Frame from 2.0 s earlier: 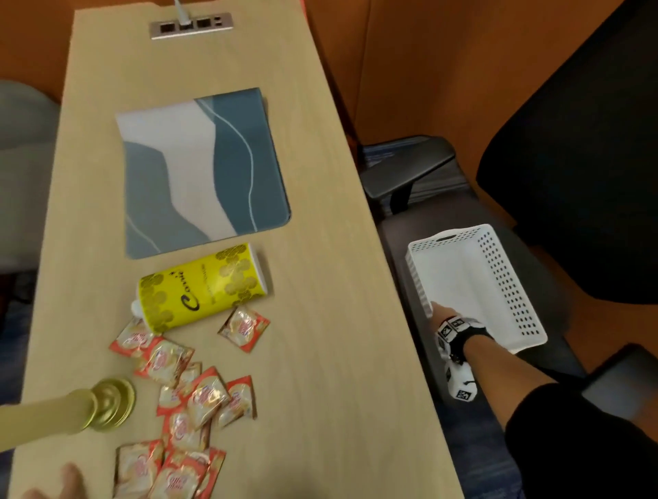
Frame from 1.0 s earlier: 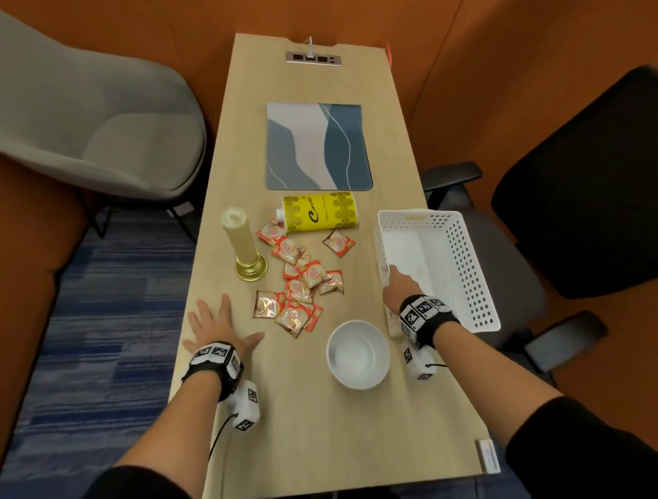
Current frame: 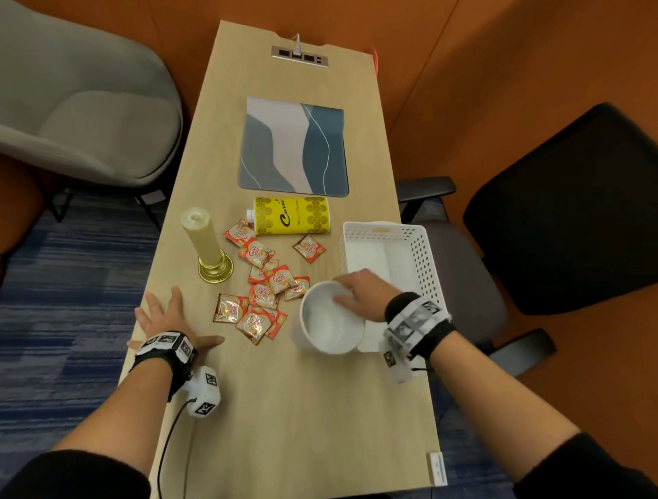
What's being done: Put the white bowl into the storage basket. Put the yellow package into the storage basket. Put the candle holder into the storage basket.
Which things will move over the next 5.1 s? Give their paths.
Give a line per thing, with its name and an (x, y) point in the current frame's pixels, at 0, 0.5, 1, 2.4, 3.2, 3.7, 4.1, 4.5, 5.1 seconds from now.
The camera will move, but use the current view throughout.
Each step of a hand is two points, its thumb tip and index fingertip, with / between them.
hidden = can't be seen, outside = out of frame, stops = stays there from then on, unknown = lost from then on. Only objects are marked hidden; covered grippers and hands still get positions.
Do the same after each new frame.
white bowl: (331, 317) (380, 288) (371, 294) stops
yellow package: (290, 215) (290, 215) (290, 215) (414, 275) (390, 298) stops
gold candle holder with candle: (207, 246) (207, 246) (207, 246) (207, 246) (207, 246) (211, 238) (369, 185) (398, 236) (398, 234)
left hand: (223, 345)/(176, 288) (225, 341)/(174, 286) (225, 341)/(174, 284) (228, 322)/(176, 287) stops
right hand: (335, 296)/(329, 294) (397, 278)/(395, 279) (358, 220)/(364, 211) (406, 280)/(438, 258) (304, 212)/(306, 192) (196, 224)/(201, 208) (385, 153)/(390, 139) (400, 219)/(402, 209) (381, 191)/(389, 177)

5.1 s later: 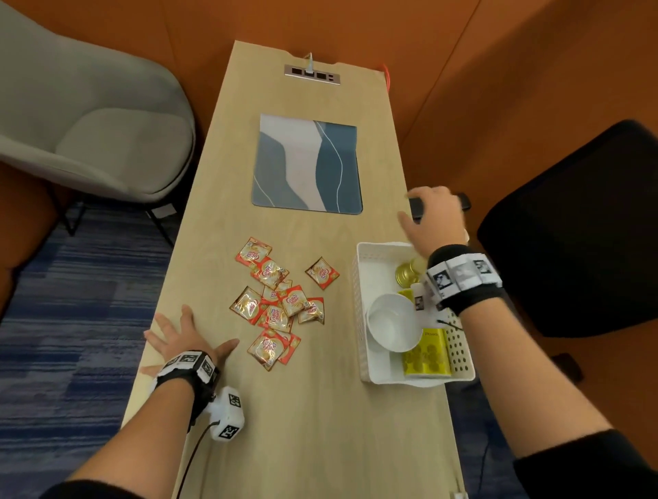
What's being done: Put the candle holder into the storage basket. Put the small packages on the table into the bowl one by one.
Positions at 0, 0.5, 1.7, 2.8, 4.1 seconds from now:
small red and gold packet: (294, 300) (293, 297) hidden (380, 327) hidden
small red and gold packet: (322, 273) (322, 273) (322, 273) (398, 315) (382, 331)
small red and gold packet: (313, 311) (313, 311) (313, 311) (313, 311) (387, 303)
right hand: (401, 212)/(409, 198) (287, 305)/(299, 284) (326, 260)/(320, 250) (406, 321)/(401, 309) (393, 298)/(384, 288)

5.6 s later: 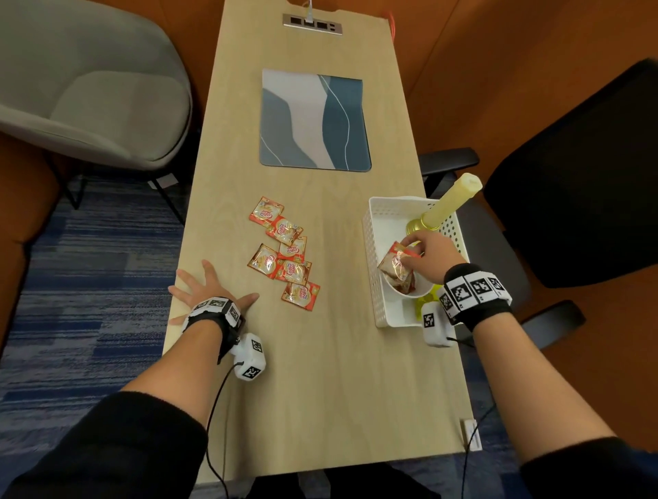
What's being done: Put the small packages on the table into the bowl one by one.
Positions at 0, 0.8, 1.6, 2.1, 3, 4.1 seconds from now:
small red and gold packet: (397, 263) (400, 276) hidden hidden hidden hidden
small red and gold packet: (300, 294) (298, 296) (401, 272) (402, 275) hidden hidden
small red and gold packet: (293, 272) (293, 272) (293, 272) (294, 270) (402, 266) (401, 274)
small red and gold packet: (293, 247) (293, 247) (293, 247) (293, 247) (293, 247) (311, 251)
right hand: (403, 260)/(403, 247) (300, 300)/(314, 288) (413, 264)/(416, 263) (291, 277)/(305, 262) (408, 258)/(409, 254) (311, 255)/(314, 246)

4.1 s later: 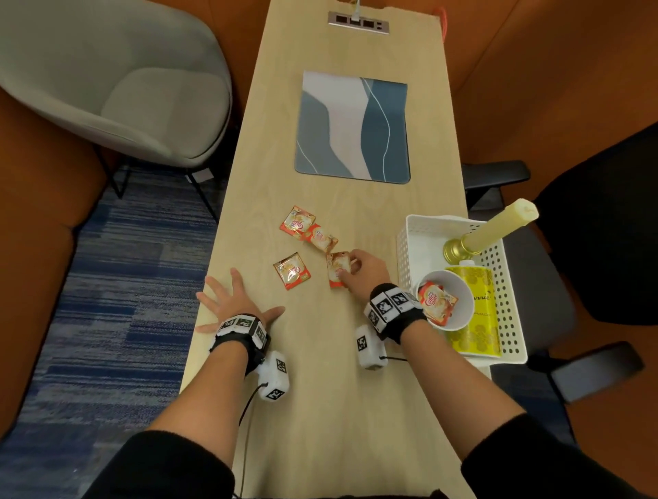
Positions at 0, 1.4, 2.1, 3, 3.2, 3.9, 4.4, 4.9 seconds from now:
small red and gold packet: (340, 268) (436, 300) hidden hidden hidden hidden hidden hidden
small red and gold packet: (320, 239) (323, 247) (435, 302) (440, 305) hidden hidden hidden hidden
small red and gold packet: (292, 270) (292, 270) (292, 270) (301, 267) (338, 250) hidden hidden hidden
small red and gold packet: (297, 221) (297, 221) (297, 221) (297, 221) (297, 221) (297, 221) (296, 222) (335, 222)
right hand: (340, 273)/(344, 263) (326, 250)/(333, 241) (455, 301)/(454, 296) (302, 268)/(305, 265) (343, 247)/(337, 240) (412, 258)/(414, 249) (298, 228)/(307, 210) (343, 218)/(340, 210)

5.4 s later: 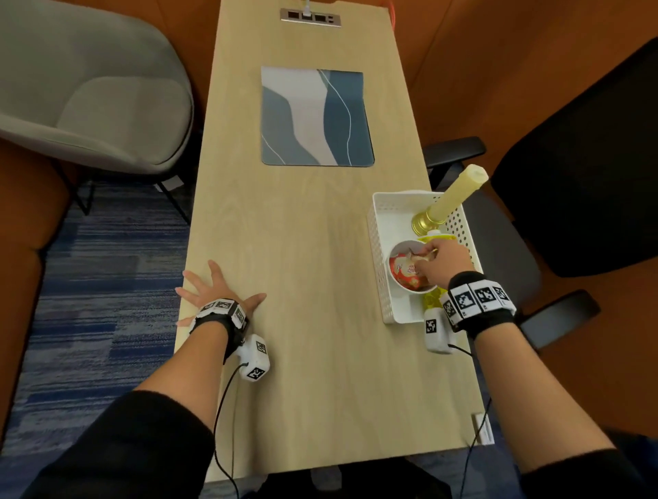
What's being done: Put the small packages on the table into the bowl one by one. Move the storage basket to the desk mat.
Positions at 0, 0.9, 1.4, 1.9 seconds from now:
white perforated storage basket: (424, 256) (434, 262) (427, 237) (369, 132)
small red and gold packet: (409, 268) (384, 269) stops
left hand: (268, 299)/(211, 261) (412, 198)/(417, 182) (385, 175)/(399, 164) (312, 93)/(310, 78)
right hand: (419, 265)/(419, 257) (441, 314)/(437, 318) (455, 284)/(453, 270) (423, 143)/(419, 147)

